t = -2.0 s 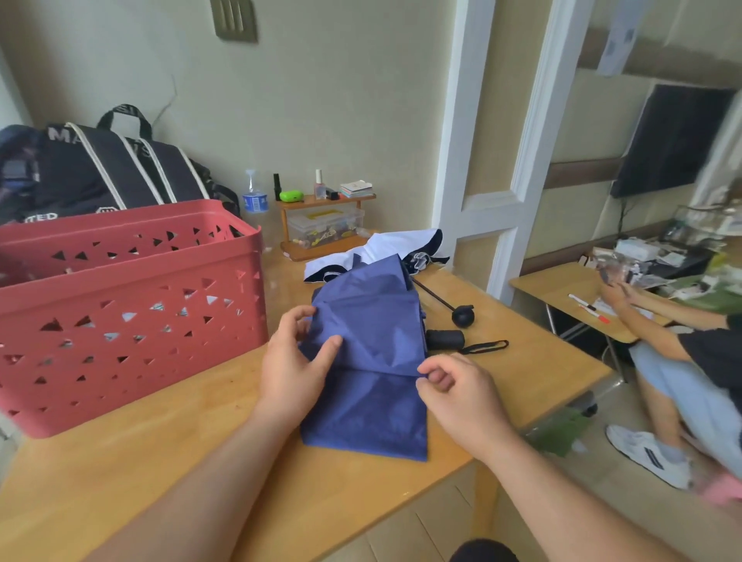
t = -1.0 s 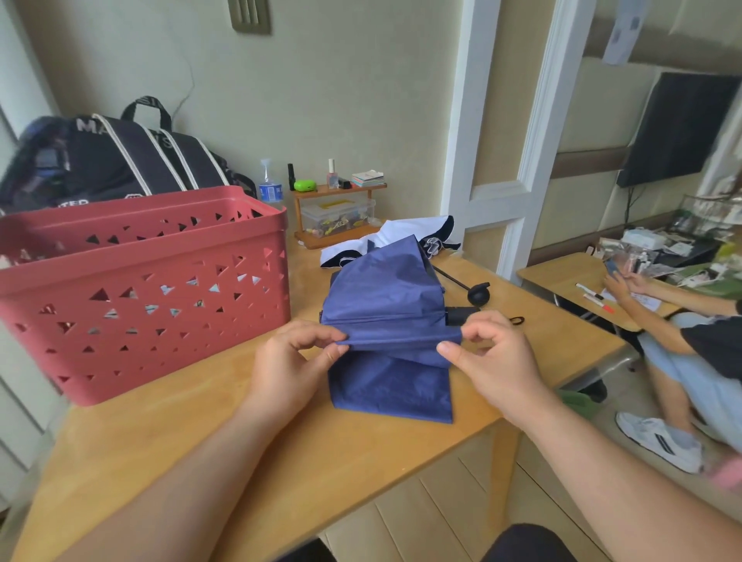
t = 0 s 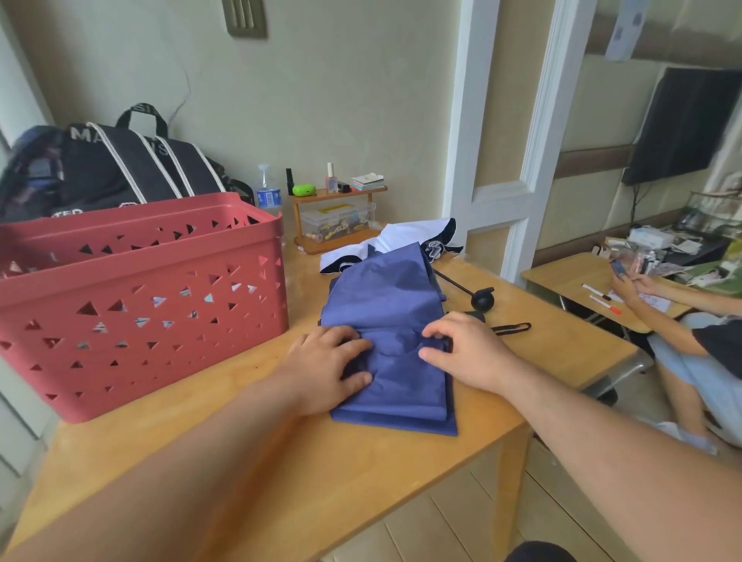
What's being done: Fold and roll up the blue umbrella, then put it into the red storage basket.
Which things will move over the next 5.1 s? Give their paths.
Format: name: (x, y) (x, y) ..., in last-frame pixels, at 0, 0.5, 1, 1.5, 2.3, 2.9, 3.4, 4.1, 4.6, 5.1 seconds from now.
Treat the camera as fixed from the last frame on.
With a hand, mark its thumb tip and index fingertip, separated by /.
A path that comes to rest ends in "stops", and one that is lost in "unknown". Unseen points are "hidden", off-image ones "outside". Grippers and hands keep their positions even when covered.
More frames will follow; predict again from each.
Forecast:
left hand: (372, 374)/(369, 342) (372, 349)/(381, 331) (355, 358)/(341, 369) (341, 409)/(337, 407) (355, 424)/(356, 418) (347, 422)/(353, 412) (395, 388)/(396, 346) (356, 292)/(341, 270) (354, 301)/(347, 278) (349, 324)/(348, 320)
right hand: (421, 354)/(422, 335) (407, 315)/(404, 324) (417, 353)/(408, 338) (421, 427)/(424, 411) (432, 428)/(435, 415) (433, 423)/(433, 426) (401, 373)/(409, 335) (406, 378)/(415, 336) (430, 363)/(430, 363) (423, 319)/(444, 296)

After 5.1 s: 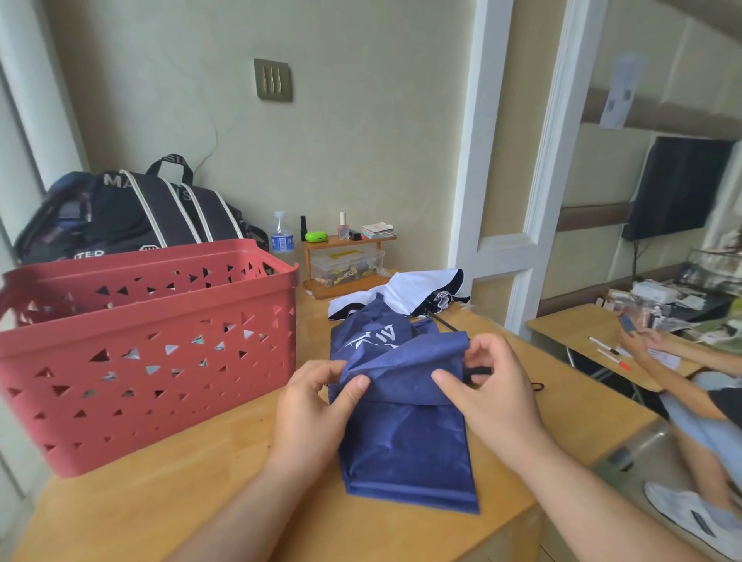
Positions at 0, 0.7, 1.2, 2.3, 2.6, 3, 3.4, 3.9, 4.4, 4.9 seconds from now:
left hand: (362, 379)/(361, 376) (348, 359)/(345, 375) (362, 404)/(364, 381) (365, 444)/(376, 424) (342, 373)/(338, 377) (356, 402)/(344, 395) (329, 381)/(339, 383) (349, 399)/(339, 346) (360, 395)/(340, 341) (384, 464)/(374, 398)
right hand: (437, 377)/(459, 355) (457, 378)/(462, 384) (452, 401)/(475, 349) (451, 378)/(457, 353) (441, 370)/(439, 357) (446, 363)/(444, 355) (447, 382)/(445, 371) (447, 366)/(437, 352) (400, 468)/(405, 398) (421, 473)/(433, 401)

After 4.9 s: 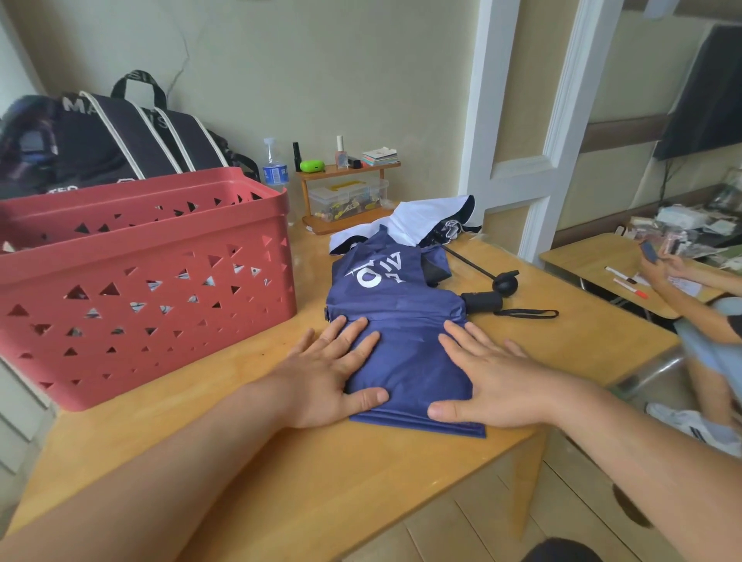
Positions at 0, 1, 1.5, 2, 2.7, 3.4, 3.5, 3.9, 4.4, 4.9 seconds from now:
left hand: (387, 393)/(377, 330) (416, 378)/(416, 327) (334, 282)/(328, 282) (354, 296)/(339, 264) (347, 292)/(361, 281) (349, 296)/(351, 281) (342, 289)/(350, 283) (345, 263)/(350, 247) (342, 262)/(346, 250) (356, 271)/(358, 255)
right hand: (426, 401)/(440, 331) (421, 395)/(434, 339) (423, 394)/(433, 338) (421, 394)/(432, 337) (428, 269)/(421, 235) (417, 277)/(407, 236) (433, 268)/(424, 232) (463, 283)/(457, 259) (457, 274)/(457, 243) (453, 274)/(454, 239)

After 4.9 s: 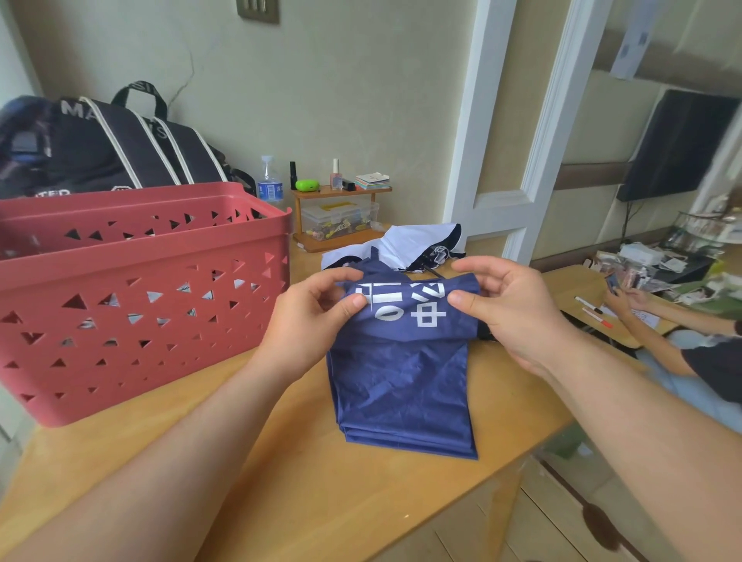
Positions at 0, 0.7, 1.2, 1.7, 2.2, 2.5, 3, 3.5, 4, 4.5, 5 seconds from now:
left hand: (358, 292)/(361, 277) (330, 273)/(342, 271) (354, 303)/(355, 281) (367, 354)/(351, 274) (349, 346)/(347, 316) (343, 377)/(362, 342) (354, 385)/(365, 378) (359, 398)/(369, 394) (371, 407)/(377, 401) (377, 382)/(385, 342) (407, 360)/(410, 351)
right hand: (450, 300)/(452, 267) (448, 303)/(450, 274) (464, 291)/(463, 281) (466, 286)/(461, 282) (454, 335)/(450, 327) (448, 407)/(448, 399) (439, 365)/(413, 339) (378, 376)/(374, 335) (396, 405)/(391, 358) (416, 414)/(417, 364) (423, 416)/(423, 366)

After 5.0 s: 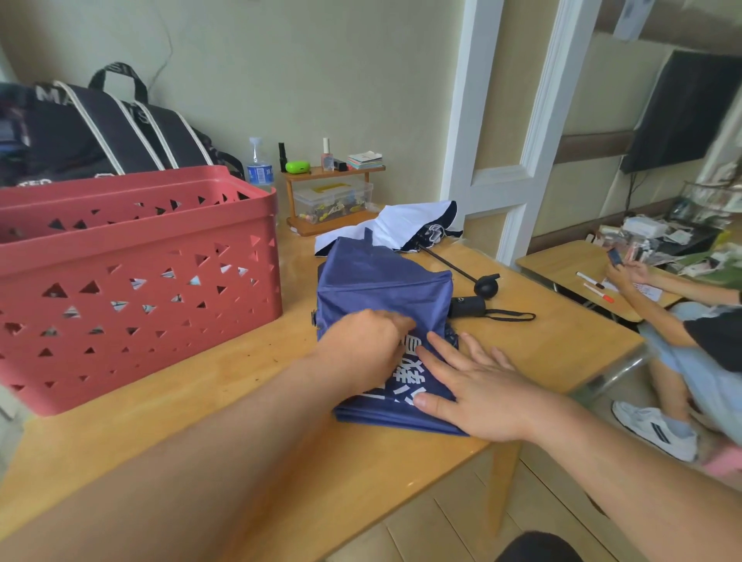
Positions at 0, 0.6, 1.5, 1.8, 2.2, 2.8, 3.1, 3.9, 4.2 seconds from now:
left hand: (398, 339)/(402, 331) (395, 356)/(396, 342) (420, 384)/(415, 343) (375, 356)/(370, 355) (361, 363)/(363, 338) (319, 352)/(304, 304) (328, 351)/(326, 300) (372, 356)/(377, 332) (357, 390)/(362, 353)
right hand: (414, 394)/(415, 345) (460, 332)/(446, 331) (403, 332)/(405, 338) (415, 349)/(420, 327) (413, 336)/(432, 345) (384, 371)/(384, 337) (385, 371)/(386, 338) (385, 376)/(393, 335) (389, 377)/(407, 332)

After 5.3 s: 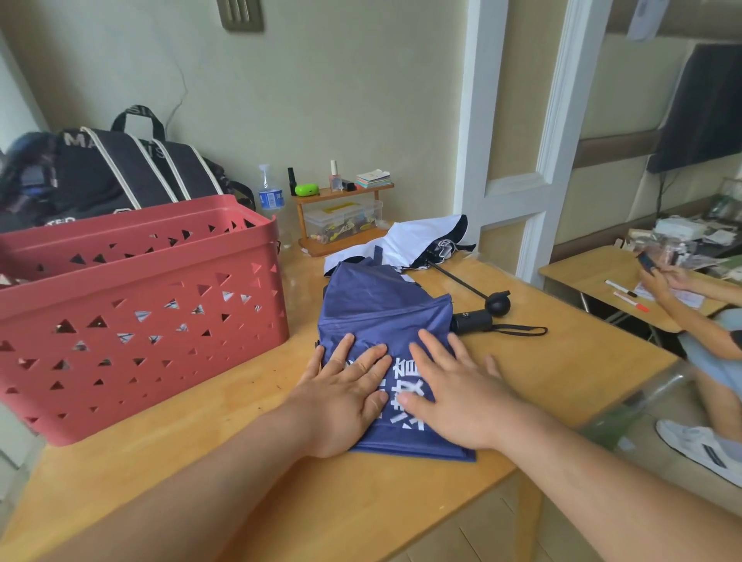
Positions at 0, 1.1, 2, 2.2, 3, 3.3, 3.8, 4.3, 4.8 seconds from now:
left hand: (386, 389)/(389, 351) (355, 288)/(346, 288) (341, 330)/(340, 336) (336, 329)/(337, 337) (350, 334)/(342, 334) (354, 341)/(337, 357) (321, 338)/(322, 327) (352, 392)/(349, 361) (347, 379)/(347, 366)
right hand: (397, 384)/(410, 337) (398, 391)/(412, 341) (433, 318)/(452, 284) (432, 324)/(451, 289) (437, 362)/(439, 339) (446, 351)/(449, 334) (435, 373)/(438, 331) (440, 382)/(438, 359) (451, 385)/(448, 373)

